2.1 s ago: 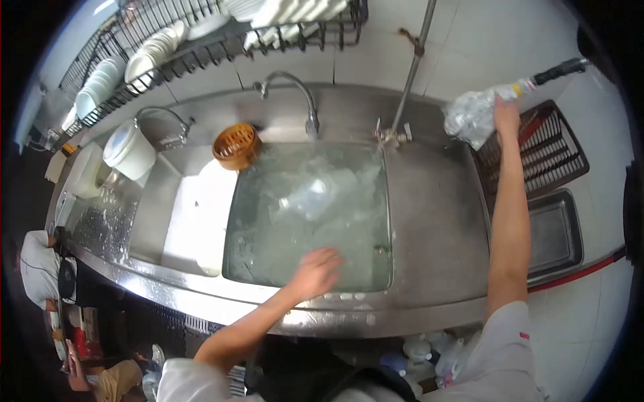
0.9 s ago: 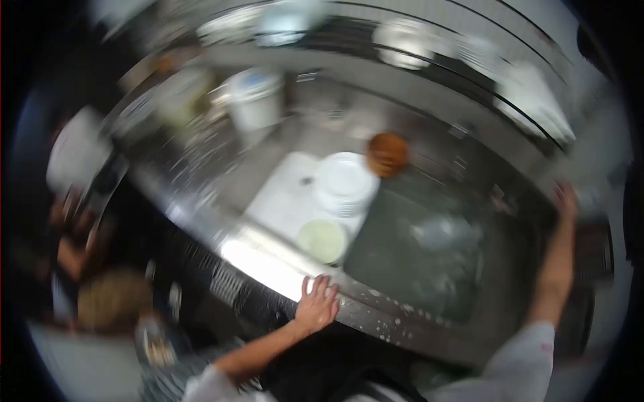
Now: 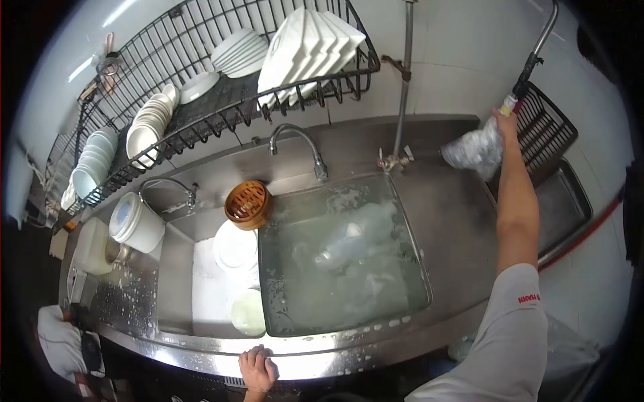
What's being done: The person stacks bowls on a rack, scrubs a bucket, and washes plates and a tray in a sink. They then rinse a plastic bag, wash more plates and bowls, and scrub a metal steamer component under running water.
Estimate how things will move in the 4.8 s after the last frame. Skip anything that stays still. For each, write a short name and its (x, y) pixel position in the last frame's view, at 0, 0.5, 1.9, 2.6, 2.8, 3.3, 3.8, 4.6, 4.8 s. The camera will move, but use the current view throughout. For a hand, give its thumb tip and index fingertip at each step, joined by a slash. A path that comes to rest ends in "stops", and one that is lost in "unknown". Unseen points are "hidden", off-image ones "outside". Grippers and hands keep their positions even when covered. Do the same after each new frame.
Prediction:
spray nozzle wrapped in a plastic bag: (480, 147) (414, 37) hidden hidden hidden hidden hidden hidden hidden
blue and green sponge: (122, 212) (122, 212) (122, 212) (122, 212) (125, 210) (127, 209) (126, 209) (206, 269) (210, 271)
white round plate: (236, 244) (236, 244) (236, 244) (236, 244) (236, 244) (236, 244) (235, 244) (210, 260) (209, 279)
left hand: (269, 360)/(268, 353) (270, 360)/(266, 351) (250, 357)/(251, 350) (117, 241)/(117, 233) (124, 217)/(121, 205) (127, 213)/(124, 203) (125, 214)/(122, 201) (203, 274)/(203, 260) (211, 274)/(210, 263)
right hand: (493, 108)/(501, 110) (430, 13)/(433, 16) (352, 247)/(348, 249) (199, 215)/(205, 213) (172, 209)/(181, 199) (229, 232)/(241, 231) (243, 252)/(250, 250) (222, 258)/(230, 263) (220, 267)/(229, 274)

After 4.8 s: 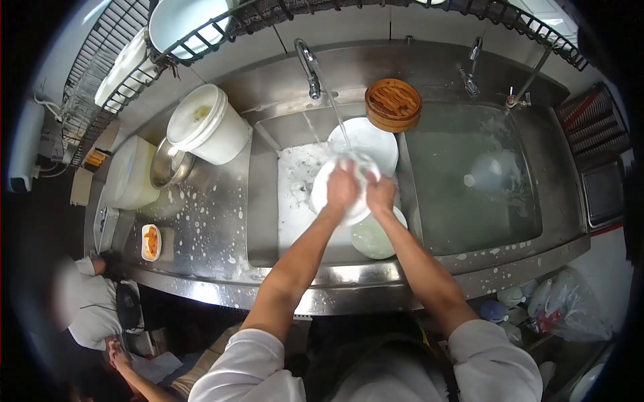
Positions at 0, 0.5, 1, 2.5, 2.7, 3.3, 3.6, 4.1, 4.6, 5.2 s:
blue and green sponge: (348, 178) hidden hidden (277, 179) (253, 178) (198, 112) (195, 119) (204, 110) (198, 115) (191, 104)
white round plate: (345, 188) (363, 175) (373, 155) hidden hidden outside stops
white bowl: (376, 232) (376, 232) (376, 232) (376, 232) (376, 232) (376, 232) (377, 230) (369, 233) (370, 185) (328, 145)
left hand: (350, 182)/(350, 167) (340, 180)/(339, 176) (356, 168)/(356, 167) (277, 172)/(282, 169) (250, 170)/(252, 164) (202, 112)/(195, 107) (203, 121)/(200, 117) (206, 114)/(201, 114) (205, 112)/(198, 115) (190, 107)/(182, 101)
right hand: (371, 172)/(375, 181) (379, 183)/(376, 181) (398, 167)/(399, 165) unknown

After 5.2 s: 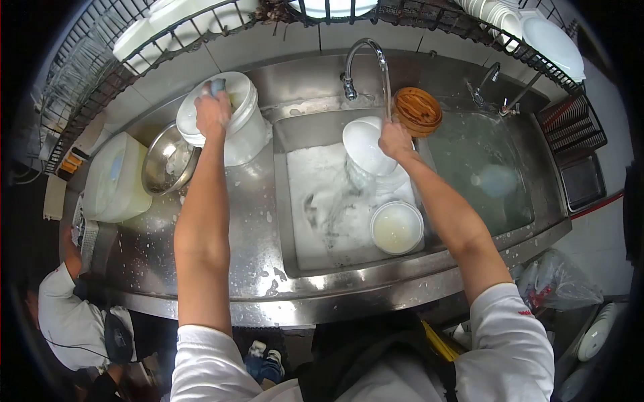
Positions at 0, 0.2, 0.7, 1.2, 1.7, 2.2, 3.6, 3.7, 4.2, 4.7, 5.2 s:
blue and green sponge: (216, 89) (232, 103) (360, 196) hidden hidden hidden hidden hidden hidden hidden hidden
white bowl: (370, 146) (375, 159) (352, 207) (361, 223) (348, 210) (341, 222) (375, 208) (369, 211) (358, 193) (378, 203) (397, 203)
left hand: (219, 91)/(206, 84) (247, 108)/(238, 95) (373, 207)/(374, 197) (385, 231)/(374, 228) (384, 233)/(373, 226) (337, 248)/(334, 237) (353, 220)/(344, 218) (354, 224)/(346, 220) (339, 214)/(325, 213) (354, 213)/(331, 208) (366, 214)/(381, 202)
right hand: (386, 137)/(388, 121) (396, 159)/(403, 146) (378, 204)/(385, 195) (386, 200)/(386, 191) (377, 188)/(372, 187) (373, 203)/(371, 198) (398, 215)/(395, 188) (397, 215)/(391, 187) (386, 198)/(382, 176) (386, 204)/(378, 194) (398, 193)/(392, 179)

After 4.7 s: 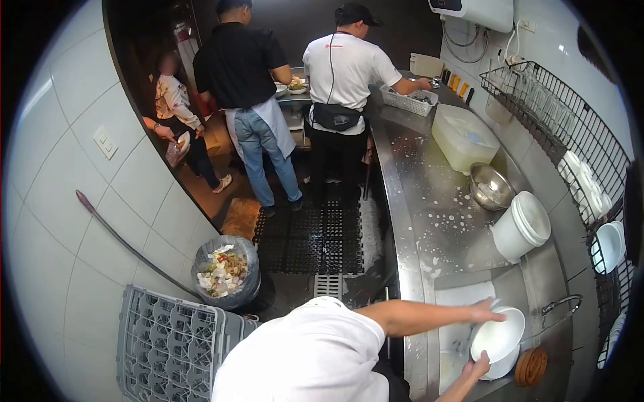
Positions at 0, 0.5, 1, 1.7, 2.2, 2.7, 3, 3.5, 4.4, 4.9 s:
blue and green sponge: hidden hidden (464, 248) hidden hidden (543, 221) (508, 284) (494, 328) (491, 281) (486, 251)
white bowl: (497, 336) (499, 347) (486, 262) (477, 234) stops
white bowl: (450, 370) (450, 370) (450, 370) (450, 370) (450, 367) (507, 343) (512, 338) (486, 344) (504, 326) (503, 263)
left hand: (500, 316)/(491, 306) (505, 320)/(506, 332) (469, 236)/(476, 245) (520, 218)/(520, 216) (526, 221)/(525, 220) (545, 222)/(548, 215) (513, 284)/(516, 282) (485, 344)/(493, 340) (480, 321)/(475, 314) (495, 239)/(499, 249)
right hand: (485, 349)/(487, 345) (495, 354)/(500, 350) (490, 279)/(496, 278) (463, 375)/(465, 377) (459, 379)/(462, 379) (496, 357)/(496, 358) (521, 345)/(528, 345) (493, 357)/(493, 363) (496, 344)/(499, 348) (504, 279)/(500, 281)

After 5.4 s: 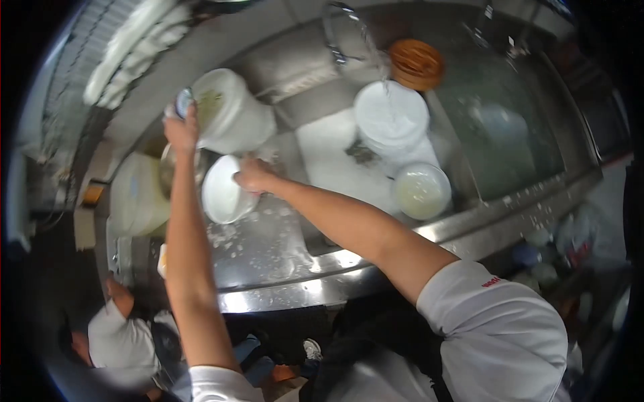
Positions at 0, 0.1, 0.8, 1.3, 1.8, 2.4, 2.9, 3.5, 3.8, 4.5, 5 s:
blue and green sponge: (185, 105) (200, 95) (246, 119) (291, 144) (321, 138) (349, 133) (366, 153) (390, 185) (348, 221) (260, 146) (200, 87)
white bowl: (421, 191) (421, 191) (422, 171) (373, 114) (379, 169) (396, 148) (454, 125) (460, 126) hidden hidden hidden
left hand: (192, 103)/(177, 101) (208, 97)/(194, 91) (213, 102)/(206, 105) (287, 137)/(284, 128) (383, 162)/(377, 155) (366, 151)/(358, 139) (452, 106)/(455, 104) (385, 169)/(387, 171) (333, 209)/(345, 207) (252, 131)/(258, 131) (212, 78)/(197, 81)
right hand: (242, 177)/(248, 169) (274, 166)/(275, 171) (445, 158)/(444, 151) (393, 105)/(389, 85) (411, 161)/(415, 141) (429, 149)/(428, 135) (458, 138)/(457, 136) (467, 134)/(461, 137) (460, 137)/(454, 140) (423, 148)/(423, 145) (434, 179)/(432, 176)

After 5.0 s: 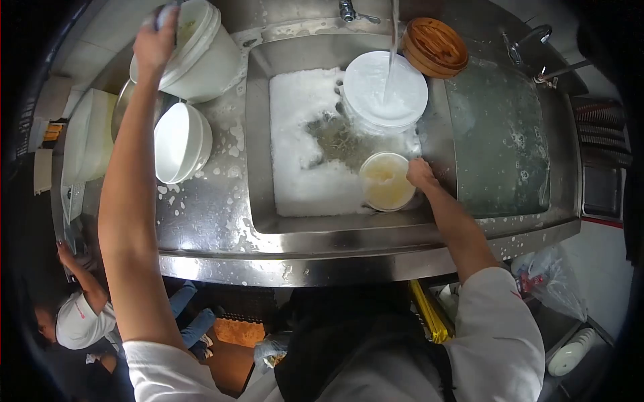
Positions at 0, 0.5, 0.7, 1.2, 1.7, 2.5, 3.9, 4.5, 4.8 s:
blue and green sponge: (164, 19) (175, 23) (179, 25) (159, 12) (257, 48) (372, 125) (327, 101) (305, 98) (271, 130)
white bowl: (387, 181) (402, 138) (391, 66) (398, 89) (339, 137) (350, 136) (366, 144) (324, 134) (326, 130)
left hand: (179, 9)/(163, 12) (190, 32)/(183, 26) (181, 24)/(171, 14) (178, 6)/outside (364, 129)/(357, 114) (383, 138)/(381, 124) (342, 104)/(349, 107) (304, 123)/(294, 92) (274, 127)/(276, 114)
right hand: (412, 171)/(411, 167) (424, 144)/(421, 131) (394, 90)/(391, 84) (428, 99)/(423, 89) (380, 131)/(387, 126) (389, 134)/(394, 129) (385, 158)/(381, 148) (375, 145)/(377, 118) (359, 148)/(360, 129)

